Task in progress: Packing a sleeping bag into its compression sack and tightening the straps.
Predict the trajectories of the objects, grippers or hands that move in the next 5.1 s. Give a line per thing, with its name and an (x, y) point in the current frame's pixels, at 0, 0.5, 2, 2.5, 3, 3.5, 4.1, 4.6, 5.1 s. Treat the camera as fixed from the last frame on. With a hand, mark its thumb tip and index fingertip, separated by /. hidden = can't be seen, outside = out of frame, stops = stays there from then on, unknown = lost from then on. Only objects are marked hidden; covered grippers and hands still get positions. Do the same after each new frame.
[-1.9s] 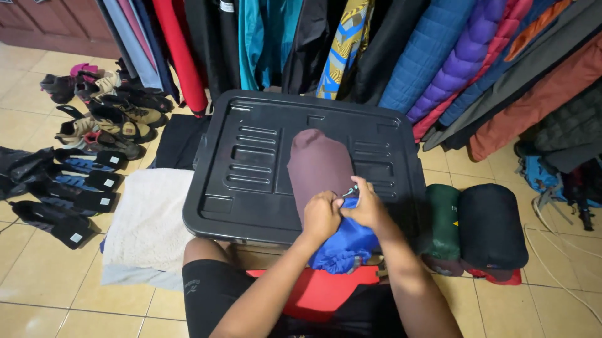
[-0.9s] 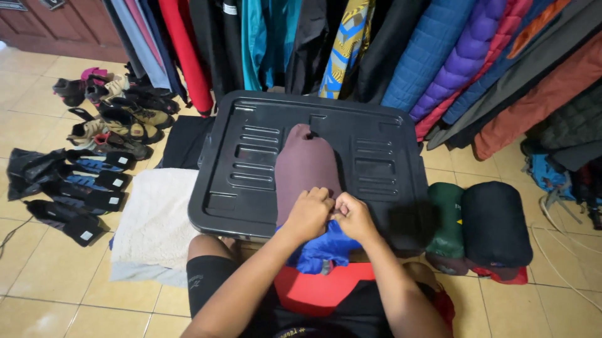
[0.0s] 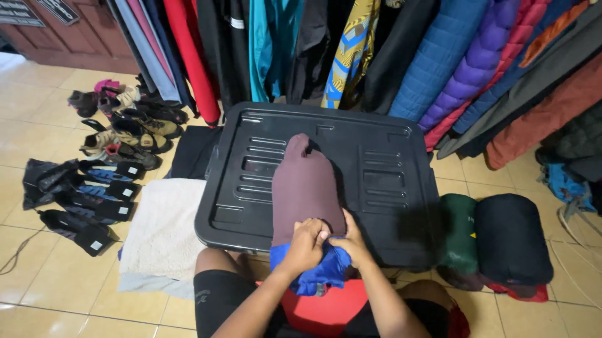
mauve drawstring stuff sack: (305, 190) (342, 176) (322, 180) (313, 184) (339, 169) (338, 175) (330, 175) (319, 179) (330, 171)
blue sleeping bag: (320, 267) (362, 245) (349, 257) (351, 251) (356, 236) (352, 254) (352, 248) (350, 252) (360, 234)
left hand: (328, 232)/(326, 237) (344, 215)/(341, 215) (349, 227)/(344, 232) (336, 232)/(332, 240) (335, 212)/(333, 210) (347, 230)/(346, 235) (345, 225)/(346, 217) (343, 234)/(346, 233) (341, 219)/(339, 221)
right hand: (326, 239)/(339, 205) (351, 220)/(362, 190) (343, 229)/(360, 191) (348, 230)/(353, 208) (357, 224)/(358, 198) (360, 219)/(362, 209) (354, 235)/(356, 203) (349, 225)/(358, 196) (359, 217)/(370, 194)

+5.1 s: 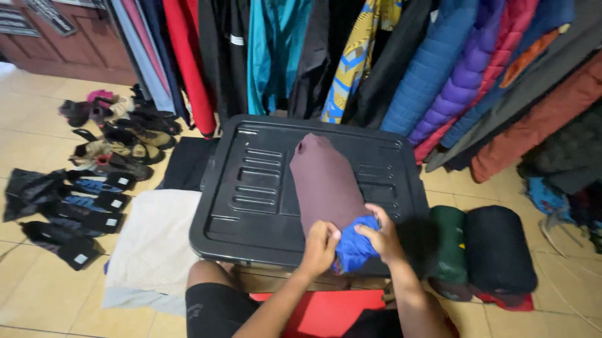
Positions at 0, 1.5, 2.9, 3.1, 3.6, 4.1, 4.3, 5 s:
mauve drawstring stuff sack: (326, 183) (326, 187) (340, 179) (333, 181) (314, 191) (343, 189) (345, 189) (326, 187)
blue sleeping bag: (356, 245) (364, 245) (343, 250) (335, 254) (327, 263) (348, 261) (353, 252) (349, 261)
left hand: (337, 230)/(335, 232) (356, 232)/(355, 229) (338, 229)/(338, 223) (332, 238)/(330, 234) (320, 261)/(316, 261) (329, 241)/(324, 238) (328, 239)/(328, 230) (351, 242)/(346, 244)
right hand: (354, 228)/(364, 206) (363, 240)/(369, 220) (349, 242)/(360, 205) (339, 242)/(354, 201) (342, 225)/(344, 222) (337, 238)/(337, 226) (360, 242)/(366, 213) (347, 236)/(360, 205)

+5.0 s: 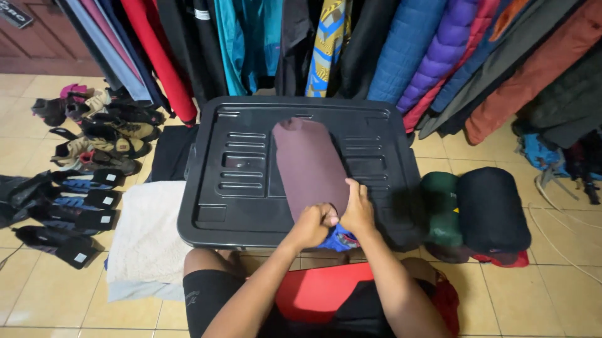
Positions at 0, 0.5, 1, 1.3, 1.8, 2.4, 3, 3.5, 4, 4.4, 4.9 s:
mauve drawstring stuff sack: (310, 167) (316, 167) (330, 165) (329, 162) (317, 163) (307, 169) (305, 165) (307, 167) (315, 168) (318, 164) (316, 169)
blue sleeping bag: (339, 239) (327, 237) (344, 230) (337, 232) (328, 233) (341, 224) (336, 231) (324, 231) (320, 228) (331, 224) (333, 220)
left hand: (338, 220)/(334, 223) (320, 223)/(315, 223) (329, 216)/(326, 210) (335, 209)/(335, 211) (331, 216)/(327, 222) (332, 224)/(319, 220) (336, 218)/(329, 221) (322, 224)/(321, 224) (311, 215)/(301, 208) (328, 214)/(327, 211) (334, 219)/(329, 224)
right hand: (336, 214)/(348, 182) (334, 202)/(334, 187) (347, 232)/(352, 191) (336, 222)/(346, 183) (327, 216)/(344, 193) (341, 227)/(344, 197) (332, 219)/(335, 178) (334, 204)/(338, 191) (332, 227)/(341, 193) (328, 215)/(338, 181) (326, 217)/(345, 192)

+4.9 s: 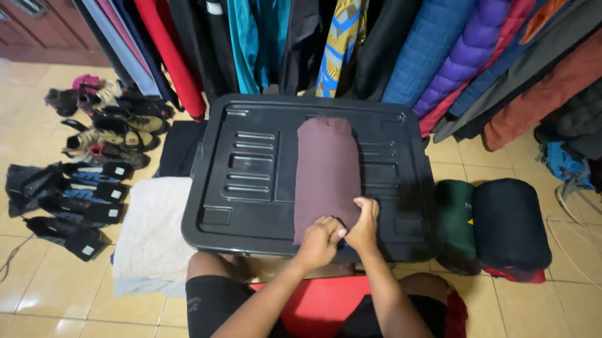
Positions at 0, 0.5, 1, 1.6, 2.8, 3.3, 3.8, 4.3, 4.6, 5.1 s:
mauve drawstring stuff sack: (327, 177) (319, 172) (310, 172) (330, 170) (357, 178) (346, 181) (347, 182) (329, 179) (337, 174) (337, 186)
blue sleeping bag: (344, 231) (346, 228) (347, 230) (348, 229) hidden hidden hidden hidden hidden (364, 240)
left hand: (345, 231)/(339, 236) (340, 238)/(325, 227) (339, 218)/(337, 219) (346, 233)/(339, 218) (377, 273)/(377, 267) (338, 245)/(330, 234) (363, 244)/(364, 241) (360, 245)/(354, 227) (345, 235)/(340, 224) (358, 238)/(362, 236)
right hand: (336, 226)/(357, 201) (351, 225)/(356, 201) (347, 228)/(349, 187) (358, 201)/(366, 193) (356, 234)/(361, 234) (353, 240)/(357, 234) (356, 242)/(358, 245) (353, 231)/(357, 221) (350, 232)/(347, 231) (353, 242)/(350, 246)

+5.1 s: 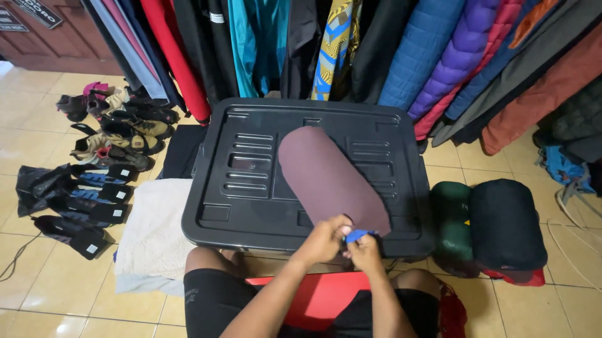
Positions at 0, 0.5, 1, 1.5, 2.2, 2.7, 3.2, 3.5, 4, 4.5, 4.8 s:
mauve drawstring stuff sack: (331, 183) (319, 186) (332, 178) (334, 185) (320, 188) (340, 175) (341, 183) (325, 182) (293, 175) (284, 176) (284, 179)
blue sleeping bag: (357, 236) (352, 236) (346, 235) (342, 241) (335, 249) (357, 233) (358, 240) hidden hidden hidden hidden
left hand: (350, 231)/(354, 230) (349, 251)/(355, 240) (333, 233)/(336, 225) (356, 242)/(355, 241) (340, 253)/(328, 242) (342, 228)/(342, 223) (351, 241)/(351, 241) (347, 252)/(342, 253) (320, 224)/(315, 216) (330, 213)/(326, 201) (331, 207)/(328, 190)
right hand: (348, 239)/(346, 243) (347, 235)/(345, 237) (342, 237)/(351, 232) (342, 239)/(344, 240) (345, 244)/(355, 234) (346, 237)/(367, 236) (338, 247)/(341, 245) (325, 246)/(328, 249) (335, 239)/(353, 219) (360, 232)/(359, 239) (408, 236)/(410, 247)

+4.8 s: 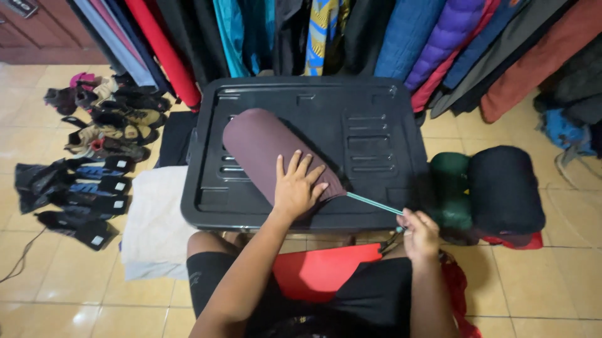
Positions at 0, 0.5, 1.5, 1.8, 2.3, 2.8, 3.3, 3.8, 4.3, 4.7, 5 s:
left hand: (327, 185)/(324, 168) (336, 162)/(328, 154) (373, 261)/(385, 238) (364, 252)/(371, 235) (355, 241)/(364, 223) (331, 211)/(344, 195) (339, 192)/(344, 167) (328, 157)/(319, 144) (327, 154)/(312, 142) (260, 120)/(242, 115) (250, 120)/(238, 123)
right hand: (406, 209)/(409, 220) (325, 242)/(335, 246) (373, 245)/(375, 228) (364, 241)/(362, 218) (369, 233)/(367, 240) (436, 220)/(438, 231) (403, 214)/(405, 217) (327, 206)/(328, 201) (332, 195)/(334, 190) (325, 202)/(320, 196) (321, 202)/(320, 196)

